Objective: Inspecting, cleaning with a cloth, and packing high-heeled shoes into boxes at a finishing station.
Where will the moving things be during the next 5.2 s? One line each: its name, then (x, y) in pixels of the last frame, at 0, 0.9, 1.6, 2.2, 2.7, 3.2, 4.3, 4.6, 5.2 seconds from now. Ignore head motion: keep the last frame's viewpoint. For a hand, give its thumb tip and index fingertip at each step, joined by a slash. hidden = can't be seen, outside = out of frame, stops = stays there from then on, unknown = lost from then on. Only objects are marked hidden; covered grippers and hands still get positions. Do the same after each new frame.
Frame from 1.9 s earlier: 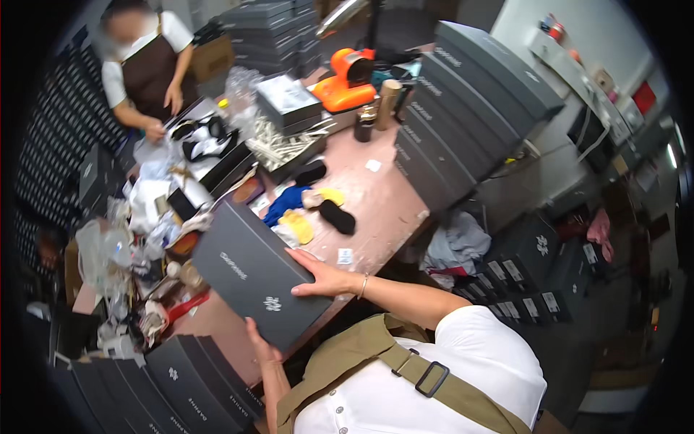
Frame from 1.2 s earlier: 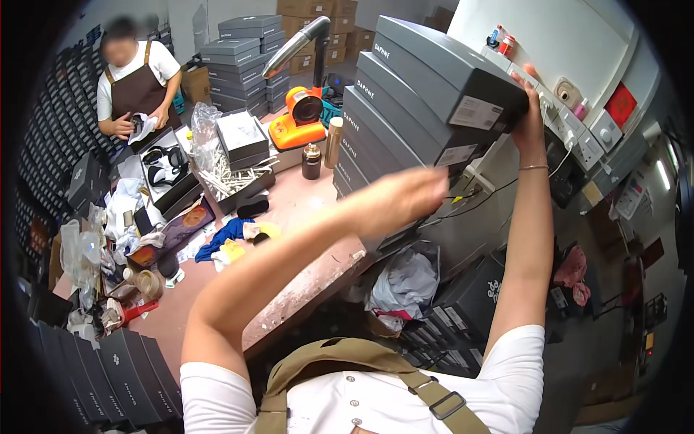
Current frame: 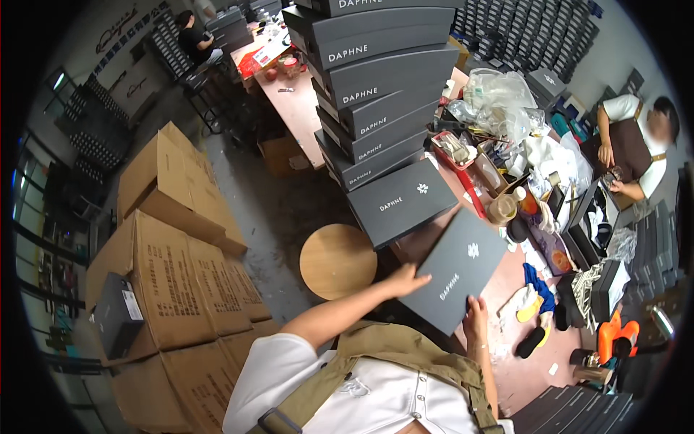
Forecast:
shoebox base with white interior: (452, 276) (490, 283) (512, 287) stops
dark gray shoebox lid with white inside: (455, 269) (442, 242) (450, 243) stops
translucent white shoe bag: hidden (491, 284) (486, 292) (525, 284) (522, 266) (501, 304) (544, 237) stops
crumpled white paper stuffing: hidden hidden hidden hidden hidden hidden hidden (483, 288) (515, 275)
left hand: (430, 278)/(422, 267) (434, 227)/(442, 210) (464, 299)/(468, 293) (481, 312)/(488, 305) (477, 269)/(485, 274) (455, 289)/(456, 285) (468, 251)/(475, 267) (453, 237)/(464, 256) unknown
right hand: (473, 293)/(471, 292) (463, 314)/(461, 307) (483, 295)/(495, 288) (539, 299)/(541, 295) (505, 294)/(503, 295) (508, 331)/(509, 300) (466, 293)/(467, 291) (475, 310)/(479, 306) (455, 289)/(458, 283)

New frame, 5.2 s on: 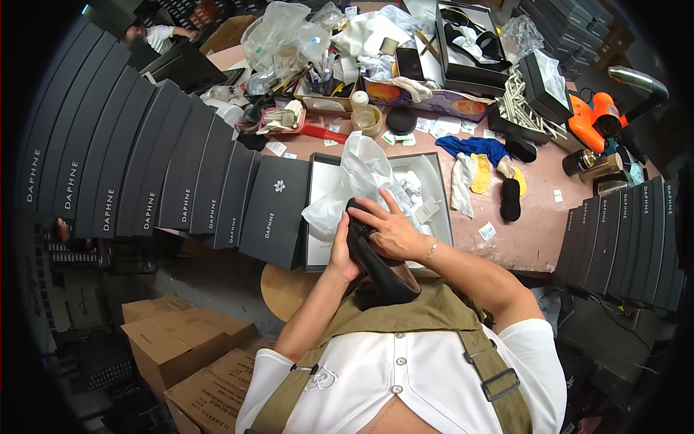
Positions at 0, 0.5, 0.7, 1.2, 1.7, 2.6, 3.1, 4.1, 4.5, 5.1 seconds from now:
black high-heeled loafer: (377, 258) (352, 214) (356, 200) (388, 210) (428, 282) (424, 288) (421, 299) (372, 257) (388, 252) (368, 254)
white oval shoe insert: hidden (423, 200) (423, 200) (423, 200) (423, 200) (423, 200) (423, 200) (415, 237) hidden hidden
right hand: (375, 248)/(374, 239) (378, 229)/(365, 228) (388, 206)/(364, 196) (442, 201)/(384, 181) (461, 296)/(396, 258) (424, 349)/(379, 333) (438, 340)/(377, 313) (435, 243)/(423, 228) (401, 265)/(389, 250) (413, 186)/(421, 175)

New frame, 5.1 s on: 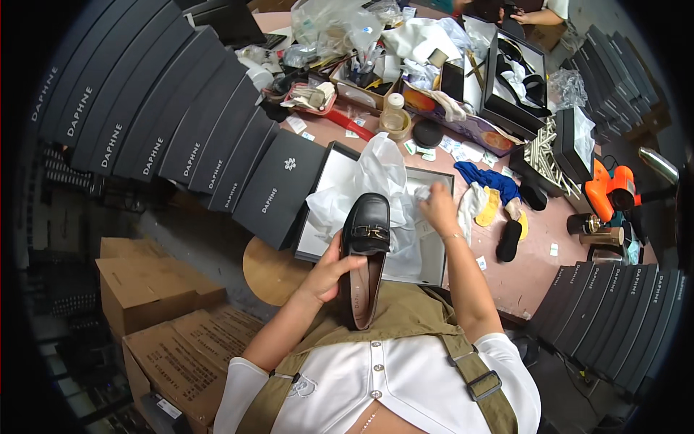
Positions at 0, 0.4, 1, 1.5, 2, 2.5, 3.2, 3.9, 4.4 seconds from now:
black high-heeled loafer: (364, 256) (384, 250) (388, 252) (387, 246) (363, 228) (380, 241) (383, 225) (356, 212) (386, 248)
crumpled white paper stuffing: (424, 194) (384, 250) hidden hidden hidden hidden hidden hidden hidden
black oval polishing sponge: (509, 241) (509, 241) (509, 241) (509, 241) (509, 241) (509, 241) (448, 231) (444, 241) (417, 255)
left hand: (363, 257)/(361, 227) (378, 243)/(375, 223) (395, 264)/(379, 219) (380, 260)/(375, 223) (366, 219)/(391, 209) (368, 230)/(391, 230) (403, 233)/(393, 222) (373, 209)/(377, 208) (366, 234)/(391, 227)
right hand: (423, 200)/(434, 192) (388, 273)/(387, 246) (393, 267)/(391, 243) (400, 241)/(403, 198) (390, 291)/(393, 253) (409, 295)/(410, 261) (463, 250)/(467, 228) (449, 267)/(440, 245) (425, 262)/(412, 251)

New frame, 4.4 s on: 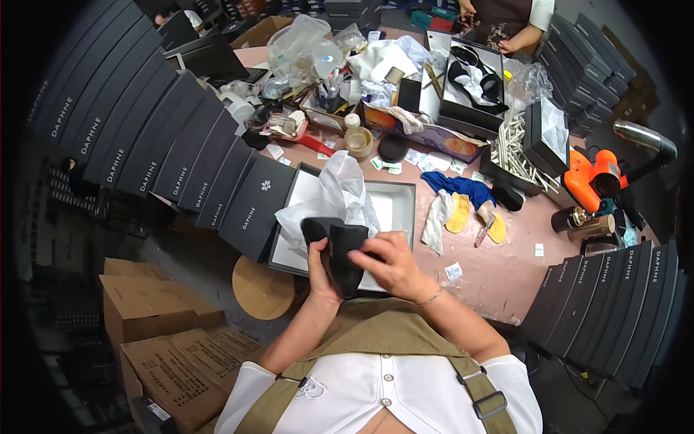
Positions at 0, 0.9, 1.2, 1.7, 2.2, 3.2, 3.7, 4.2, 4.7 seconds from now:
black high-heeled loafer: (340, 252) (335, 250) (310, 241) (358, 276) (368, 270) (379, 265) (383, 269) (397, 306) (403, 284)
black oval polishing sponge: (367, 256) (349, 250) (400, 246) (463, 255) stops
left hand: (320, 239)/(344, 233) (308, 230)/(342, 235) (299, 224)/(329, 232) (344, 256)/(371, 263) (361, 265)/(388, 265) (372, 260)/(396, 260) (370, 263)/(391, 263) (405, 295)/(405, 273) (411, 275)/(414, 258)
right hand: (376, 263)/(358, 251) (353, 267)/(349, 243) (402, 270)/(399, 248) (424, 249)/(420, 231) (417, 281)/(402, 264) (425, 273)/(414, 260) (422, 280)/(405, 253) (426, 281)/(410, 283) (437, 163)/(438, 158)

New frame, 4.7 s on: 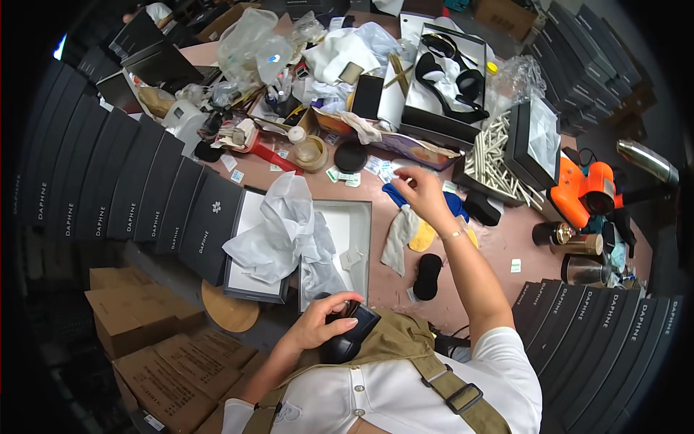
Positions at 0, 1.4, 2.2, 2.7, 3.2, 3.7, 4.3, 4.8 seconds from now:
black high-heeled loafer: (346, 331) (346, 350) (321, 342) (317, 324) (313, 326) (311, 333) (340, 355) (351, 358)
small thin whitish wiping cloth: hidden (418, 209) (343, 204) (303, 136) (355, 146) (308, 131) (373, 345) (420, 321)
small clear bottle with white cap: (303, 144) (303, 144) (303, 144) (297, 146) (327, 131) (299, 147) (300, 158) (300, 158)
left hand: (353, 323)/(360, 301) (342, 336)/(352, 315) (312, 330)/(330, 309) (309, 313)/(324, 294) (303, 315)/(323, 296) (311, 335)/(323, 307) (351, 355)/(355, 329) (361, 361)/(364, 334)
right hand: (394, 183)/(397, 175) (415, 214)/(416, 211) (324, 170)/(320, 162) (306, 136)/(303, 130) (347, 127)/(361, 119) (304, 134)/(306, 127) (380, 348)/(381, 343) (386, 352)/(387, 347)

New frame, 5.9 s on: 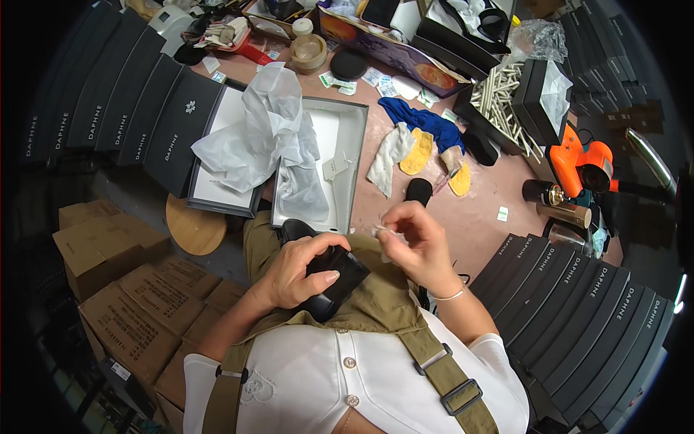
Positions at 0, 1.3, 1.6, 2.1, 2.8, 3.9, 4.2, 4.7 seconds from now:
small thin whitish wiping cloth: (387, 233) (377, 245) (375, 243) (381, 238) (385, 238) (365, 275) (364, 274) hidden
right hand: (378, 238)/(383, 230) (367, 285)/(353, 267) (373, 287)/(360, 270) (370, 285)/(354, 267) (370, 287)/(355, 269) (371, 282)/(372, 272) (370, 279)/(372, 271) (361, 257)/(363, 246)

